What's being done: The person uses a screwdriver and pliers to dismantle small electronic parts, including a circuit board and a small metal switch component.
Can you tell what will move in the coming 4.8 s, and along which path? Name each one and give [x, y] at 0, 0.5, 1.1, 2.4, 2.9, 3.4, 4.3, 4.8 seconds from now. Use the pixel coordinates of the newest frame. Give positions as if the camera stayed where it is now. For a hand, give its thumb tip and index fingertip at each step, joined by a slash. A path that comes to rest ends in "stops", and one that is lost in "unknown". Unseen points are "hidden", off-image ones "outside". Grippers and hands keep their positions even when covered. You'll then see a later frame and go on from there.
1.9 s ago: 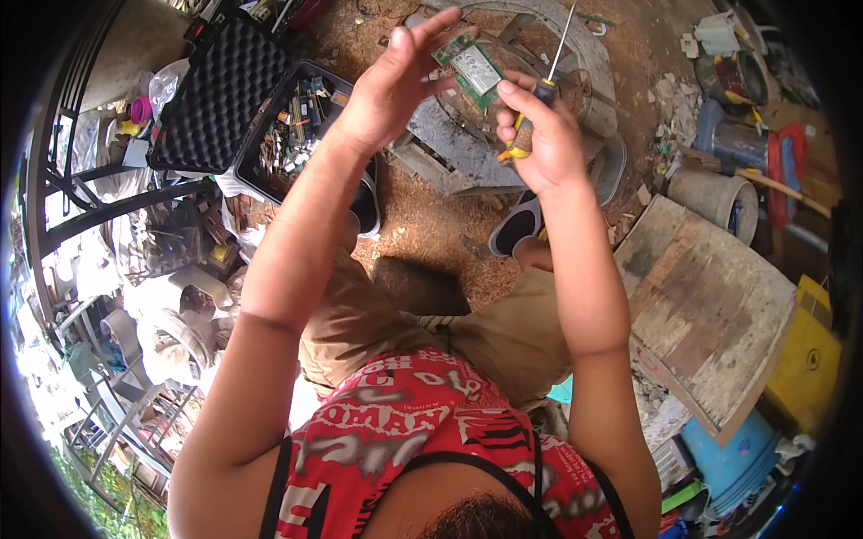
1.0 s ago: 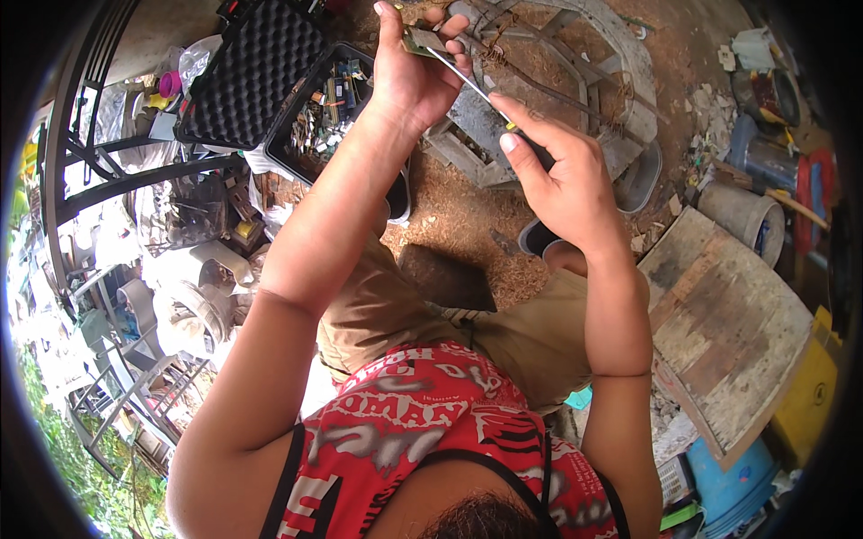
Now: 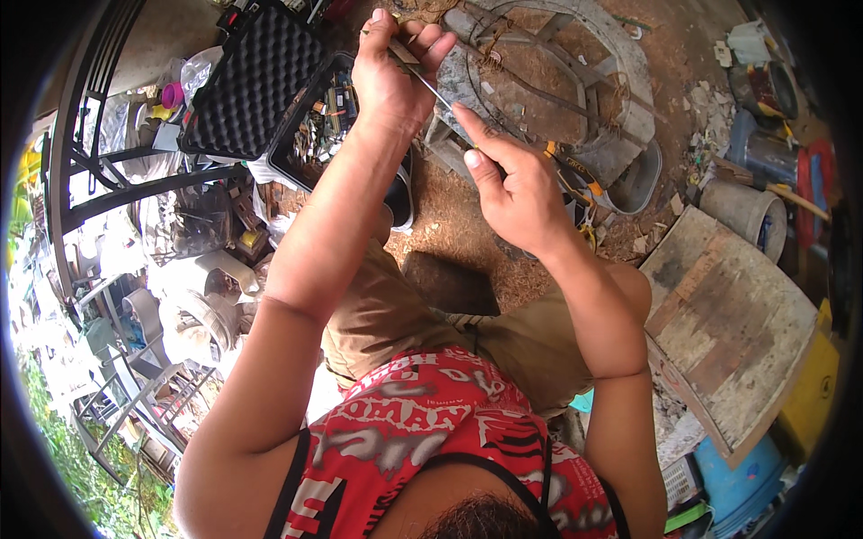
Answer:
small green circuit board: [402, 51] [390, 60] [388, 49] [406, 53] [422, 49] [448, 56] [413, 45] [391, 40]
black and yellow screwdriver: [471, 135] [450, 144] [472, 140] [473, 125] [487, 110] [520, 108] [499, 101] [475, 111]
left hand: [371, 14]/[395, 22] [355, 26]/[380, 34] [319, 12]/[380, 20] [363, 16]/[400, 29] [407, 8]/[413, 18] [474, 80]/[452, 34] [406, 28]/[414, 20] [403, 18]/[405, 22]
right hand: [472, 155]/[458, 110] [451, 148]/[446, 101] [470, 148]/[454, 102] [465, 136]/[449, 92] [476, 120]/[461, 77] [530, 126]/[507, 91] [524, 134]/[499, 99] [494, 148]/[471, 107]

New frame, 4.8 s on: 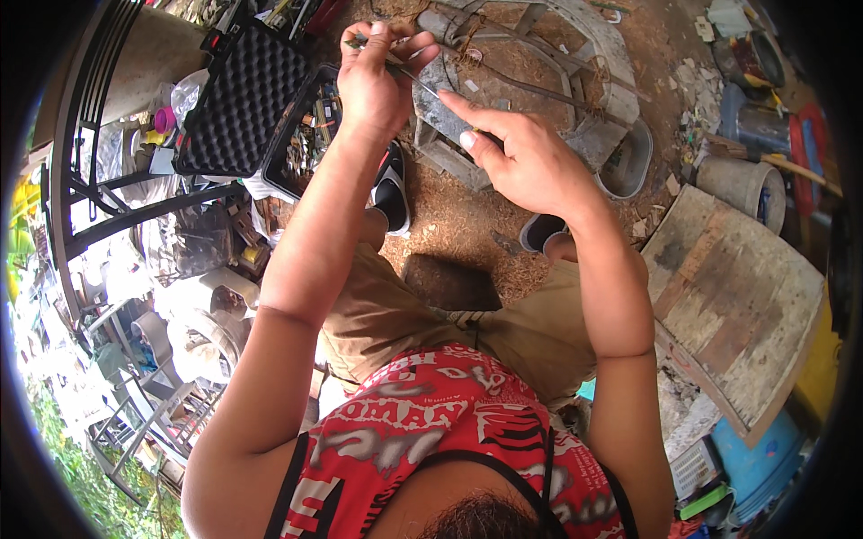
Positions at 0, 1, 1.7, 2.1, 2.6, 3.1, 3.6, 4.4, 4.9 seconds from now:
small green circuit board: [364, 47] [377, 40] [389, 46] [392, 49] [391, 44] [398, 41] [413, 46] [417, 64] [408, 58]
black and yellow screwdriver: [450, 106] [452, 88] [470, 87] [465, 90] [466, 87] [515, 83] [475, 89] [473, 98] [455, 99]
left hand: [373, 25]/[376, 29] [395, 34]/[388, 21] [401, 49]/[407, 29] [376, 49]/[394, 26] [397, 52]/[395, 21] [425, 54]/[397, 14] [451, 68]/[423, 13] [445, 85]/[431, 43] [449, 69]/[422, 35]
right hand: [473, 141]/[447, 103] [475, 114]/[453, 82] [507, 113]/[481, 81] [497, 120]/[470, 86] [501, 121]/[473, 84] [531, 117]/[507, 75] [509, 124]/[481, 84] [514, 127]/[487, 93] [491, 143]/[476, 101]

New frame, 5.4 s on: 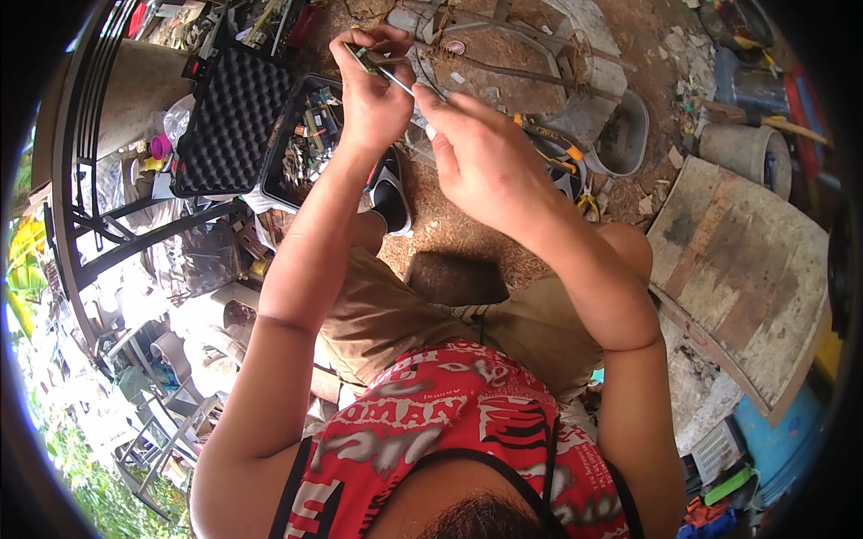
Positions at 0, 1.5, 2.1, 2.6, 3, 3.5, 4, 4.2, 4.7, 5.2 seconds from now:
small green circuit board: [363, 58] [340, 49] [302, 56] [317, 52] [330, 51] [359, 40] [362, 48] [366, 51] [385, 52] [393, 48]
black and yellow screwdriver: [411, 93] [505, 82] [491, 115] [463, 92] [464, 103] stops
pliers with black and orange handles: [542, 136] [542, 136] [542, 136] [542, 136] [542, 136] [622, 141] [495, 50] [463, 59] [465, 70] [479, 72]
left hand: [405, 58]/[373, 41] [312, 32]/[327, 28] [271, 43]/[302, 36] [288, 40]/[313, 31] [289, 32]/[326, 22] [299, 29]/[358, 0] [308, 43]/[358, 18] [310, 41]/[364, 16] [335, 23]/[400, 14] [391, 48]/[397, 44]
right hand: [441, 132]/[422, 91] [506, 91]/[505, 56] [512, 114]/[496, 98] [473, 104]/[462, 66] [544, 168]/[556, 118] [625, 168]/[608, 135] [514, 86]/[497, 65] [498, 89]/[475, 63] [497, 96]/[487, 72] [503, 103]/[491, 102]

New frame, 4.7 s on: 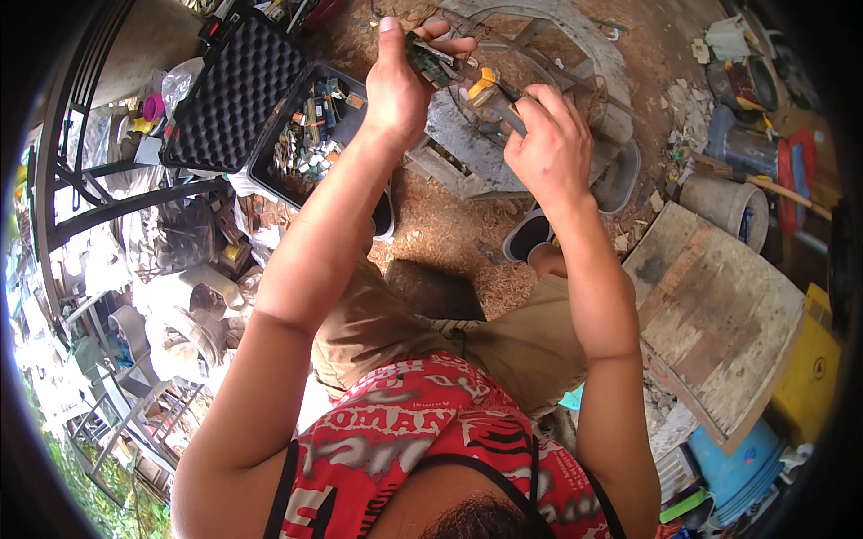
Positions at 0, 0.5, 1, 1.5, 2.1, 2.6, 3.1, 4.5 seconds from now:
small green circuit board: [429, 62] [442, 61] [439, 60] [435, 43] [447, 52] [449, 52] [440, 72] [445, 41]
pliers with black and orange handles: [496, 97] [508, 102] [511, 100] [531, 91] [504, 93] [504, 106] [510, 115] [517, 87]
left hand: [390, 20]/[451, 27] [440, 61]/[446, 58] [437, 59]/[452, 42] [434, 51]/[433, 31] [443, 75]/[430, 61] [448, 66]/[439, 77] [439, 64]/[453, 76] [439, 33]/[454, 34]
right hand: [521, 128]/[518, 104] [525, 135]/[515, 132] [530, 132]/[516, 123] [539, 128]/[518, 100] [528, 134]/[522, 102] [520, 140]/[511, 135] [521, 149]/[512, 154] [516, 140]/[507, 133]

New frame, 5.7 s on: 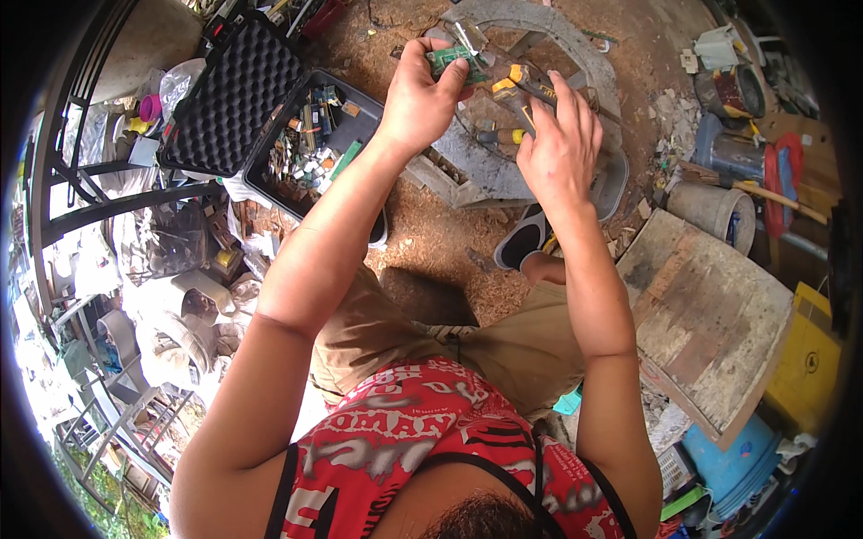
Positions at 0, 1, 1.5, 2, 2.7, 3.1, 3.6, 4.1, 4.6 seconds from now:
small green circuit board: [456, 63] [423, 67] [427, 66] [402, 64] [449, 86] [529, 169] [546, 155] [667, 178] hidden
pliers with black and orange handles: [520, 90] [560, 105] [556, 110] [448, 135] [456, 132] stops
left hand: [463, 63]/[451, 53] [413, 64]/[421, 44] [420, 57]/[421, 46] [397, 60]/[392, 49] [450, 86]/[447, 70] [504, 171]/[499, 153] [406, 527]/outside [265, 202]/[256, 179] [318, 182]/[318, 163]
right hand: [532, 132]/[533, 103] [577, 147]/[574, 137] [556, 139]/[565, 137] [456, 161]/[468, 144] [483, 167]/[499, 133] [535, 175]/[539, 155] [556, 161]/[560, 145] [673, 189]/[679, 181] [635, 239]/[636, 234]

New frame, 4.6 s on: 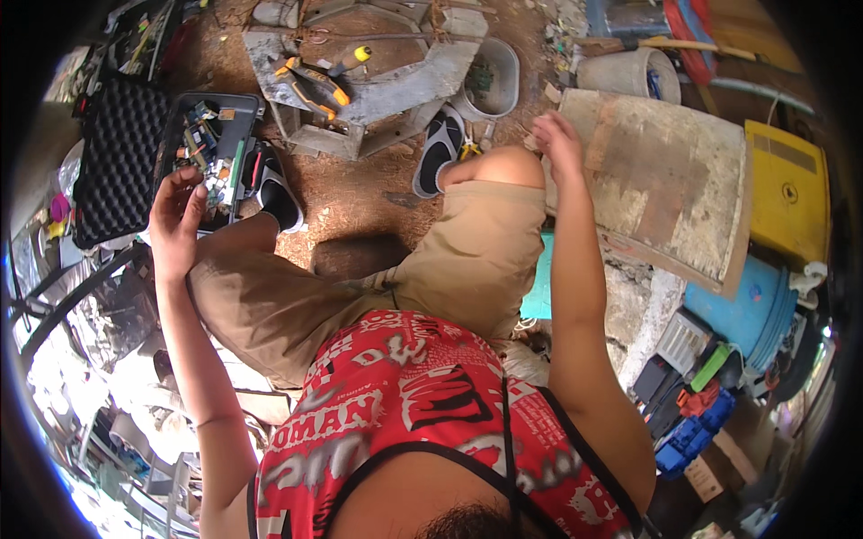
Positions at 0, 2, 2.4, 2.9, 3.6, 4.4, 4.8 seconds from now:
left hand: [195, 189]/[191, 173] [231, 173]/[224, 176] [198, 197]/[200, 193] [174, 210]/[178, 213] [187, 196]/[185, 198] [185, 198]/[180, 216] [171, 186]/[172, 190]
right hand: [540, 115]/[541, 112] [496, 164]/[513, 129] stops

